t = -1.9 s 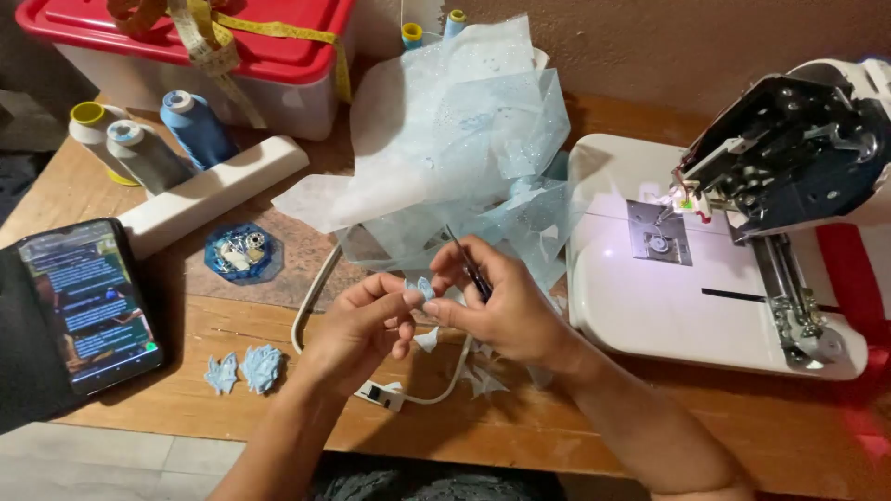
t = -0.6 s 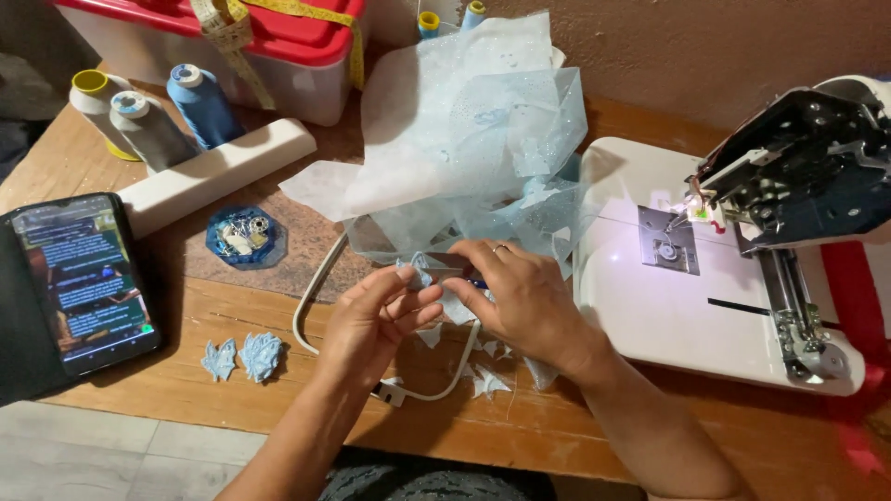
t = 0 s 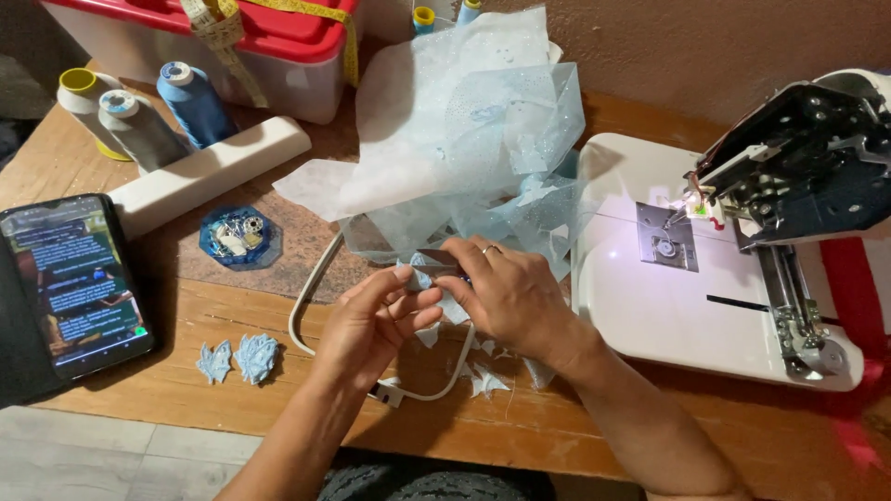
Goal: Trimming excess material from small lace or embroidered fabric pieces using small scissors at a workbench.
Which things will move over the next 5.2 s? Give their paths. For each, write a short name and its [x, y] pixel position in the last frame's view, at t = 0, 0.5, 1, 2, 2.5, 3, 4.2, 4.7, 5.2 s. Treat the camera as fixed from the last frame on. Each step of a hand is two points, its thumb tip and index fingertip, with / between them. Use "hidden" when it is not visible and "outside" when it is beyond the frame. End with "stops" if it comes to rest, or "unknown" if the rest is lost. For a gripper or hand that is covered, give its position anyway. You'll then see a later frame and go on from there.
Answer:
small thread snips with dark blue handle: [452, 267] [457, 250] [447, 262] [450, 266] [450, 265] [450, 264] [448, 263] [449, 263] [459, 247]
right hand: [441, 279]/[443, 247] [455, 262]/[461, 235] [445, 277]/[448, 250] [443, 281]/[446, 254] [446, 280]/[451, 254] [444, 279]/[448, 254] [440, 278]/[448, 247] [439, 277]/[448, 248] [455, 261]/[464, 238]

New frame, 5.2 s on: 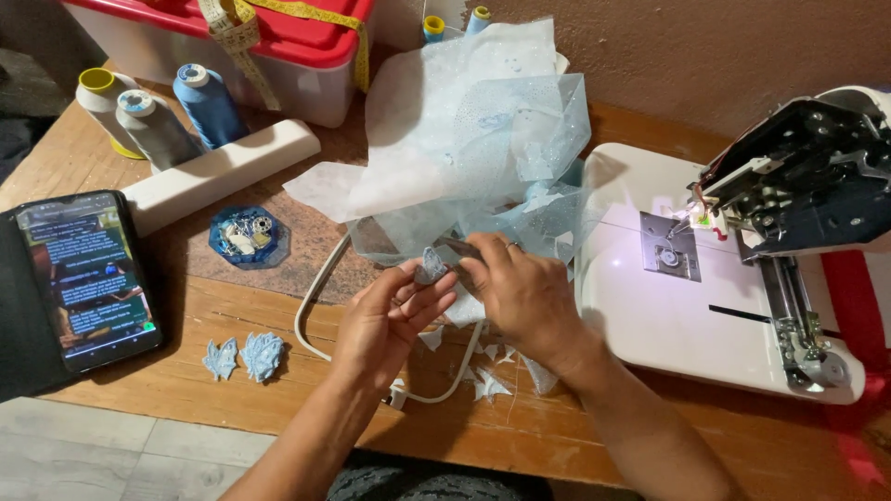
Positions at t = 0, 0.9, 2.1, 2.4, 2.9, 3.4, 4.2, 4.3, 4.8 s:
small light-blue embroidered butterfly: [432, 264] [431, 267] [439, 276] [444, 283] [445, 274] [447, 285] stops
small thread snips with dark blue handle: [466, 250] [458, 277] [499, 250] [486, 255] [486, 250] [485, 261] [466, 284] stops
left hand: [414, 270]/[426, 266] [424, 274]/[429, 275] [428, 281]/[433, 281] [422, 281]/[435, 284] [446, 294]/[443, 278] [447, 297]/[445, 292] [437, 295]/[440, 291] stops
right hand: [462, 265]/[471, 242] [460, 285]/[459, 262] [474, 255]/[476, 228] [456, 278]/[461, 249] [459, 270]/[464, 243] [457, 277]/[461, 245] [457, 294]/[467, 278] stops

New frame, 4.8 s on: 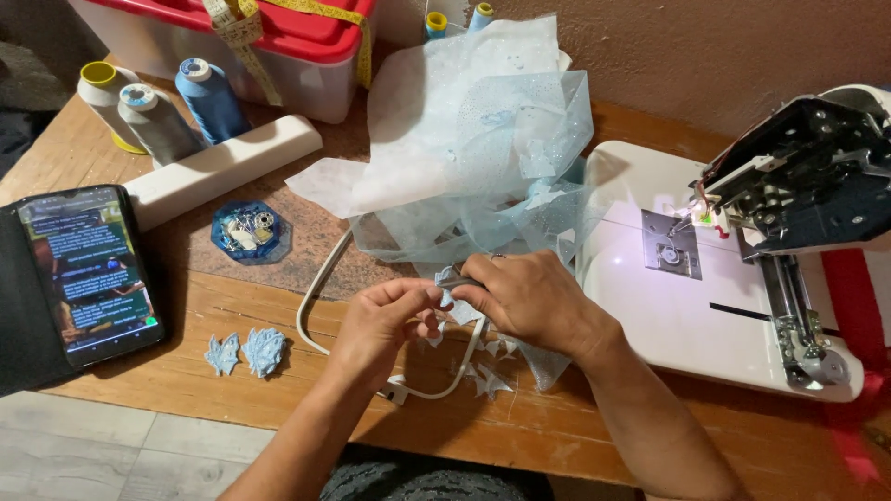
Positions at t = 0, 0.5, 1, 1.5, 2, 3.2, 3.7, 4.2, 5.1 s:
small light-blue embroidered butterfly: [445, 284] [446, 280] [449, 282] [447, 277] [444, 278] [419, 262] [432, 270] [453, 309] [437, 282]
small thread snips with dark blue handle: [466, 283] [485, 250] [497, 244] [498, 243] [495, 256] [478, 277] [482, 262] [481, 275] [497, 257]
left hand: [439, 292]/[443, 288] [434, 289]/[437, 288] [441, 288]/[441, 281] [449, 300]/[451, 292] [449, 297]/[448, 285] [420, 271]/[421, 271] [440, 278]/[440, 276] [436, 299]/[450, 286] [430, 281]/[432, 273]
right hand: [457, 287]/[470, 281] [479, 257]/[491, 261] [465, 277]/[468, 248] [462, 273]/[470, 247] [463, 271]/[464, 253] [470, 236]/[452, 290] [453, 268]/[449, 264] [453, 272]/[462, 281] [451, 282]/[464, 254]

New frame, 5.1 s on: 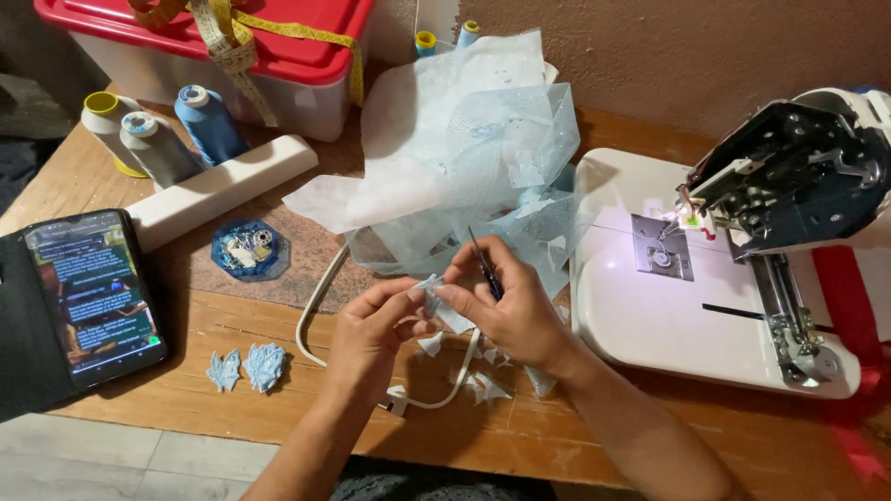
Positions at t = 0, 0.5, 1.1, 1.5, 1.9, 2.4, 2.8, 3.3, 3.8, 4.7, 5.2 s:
small thread snips with dark blue handle: [486, 266] [455, 292] [457, 289] [457, 289] [458, 289] [458, 290] [459, 290] [481, 270] [480, 282] [461, 286] [457, 285]
right hand: [442, 292]/[453, 264] [443, 306]/[457, 290] [442, 301]/[458, 290] [445, 296]/[462, 293] [445, 298]/[460, 290] [445, 300]/[459, 294] [445, 297]/[460, 293] [449, 299]/[459, 274] [458, 287]/[466, 275] [448, 295]/[458, 274] [449, 297]/[457, 274]

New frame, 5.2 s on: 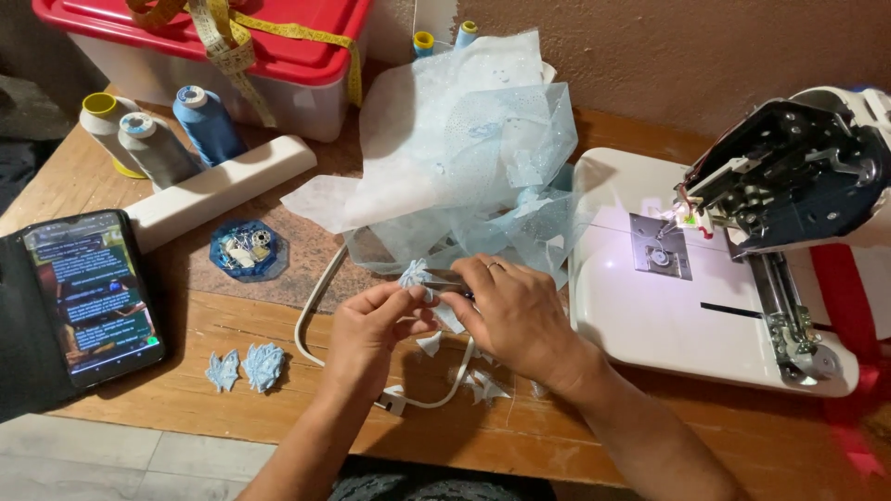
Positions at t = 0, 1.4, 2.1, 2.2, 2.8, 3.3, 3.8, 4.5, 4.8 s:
small light-blue embroidered butterfly: [416, 278] [412, 276] [415, 274] [415, 274] [438, 301] [418, 280] [402, 280] [405, 288] [406, 287]
small thread snips with dark blue handle: [455, 284] [454, 278] [454, 279] [454, 279] [488, 266] [477, 268] [457, 282] [457, 292] [458, 294]
left hand: [424, 290]/[428, 289] [426, 293]/[422, 282] [421, 287]/[424, 290] [420, 287]/[423, 290] [445, 314]/[441, 304] [431, 296]/[433, 286] [409, 289]/[414, 300] [415, 296]/[417, 300] [416, 295]/[417, 300]
right hand: [447, 296]/[455, 273] [448, 293]/[454, 264] [440, 293]/[459, 271] [440, 292]/[460, 275] [450, 293]/[459, 258] [434, 290]/[455, 274] [443, 295]/[446, 291] [440, 295]/[440, 288] [442, 295]/[444, 296]

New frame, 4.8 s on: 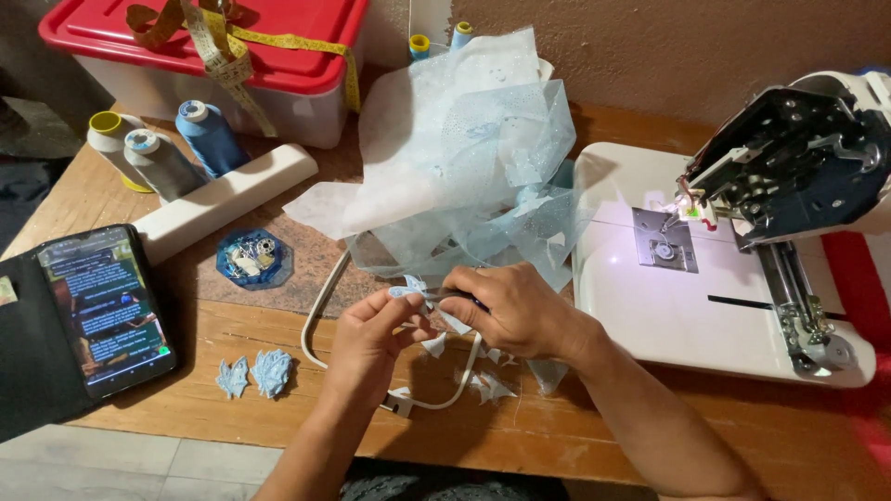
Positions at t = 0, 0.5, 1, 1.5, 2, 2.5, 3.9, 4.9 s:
small light-blue embroidered butterfly: [409, 289] [411, 292] [429, 306] [432, 294] [437, 290] [430, 288] stops
small thread snips with dark blue handle: [459, 295] [466, 283] [481, 278] [478, 270] [487, 266] [487, 271] [461, 286] [452, 284]
left hand: [420, 297]/[420, 302] [421, 298]/[420, 306] [439, 317]/[436, 321] [438, 312]/[434, 301] [433, 304]/[440, 298] [420, 298]/[427, 302] [416, 298]/[418, 290] [421, 298]/[424, 287]
right hand: [443, 297]/[447, 297] [452, 279]/[457, 290] [445, 301]/[451, 279] [444, 294]/[455, 277] [452, 285]/[466, 277] [457, 283]/[472, 264] [450, 295]/[451, 268] [441, 296]/[446, 268]

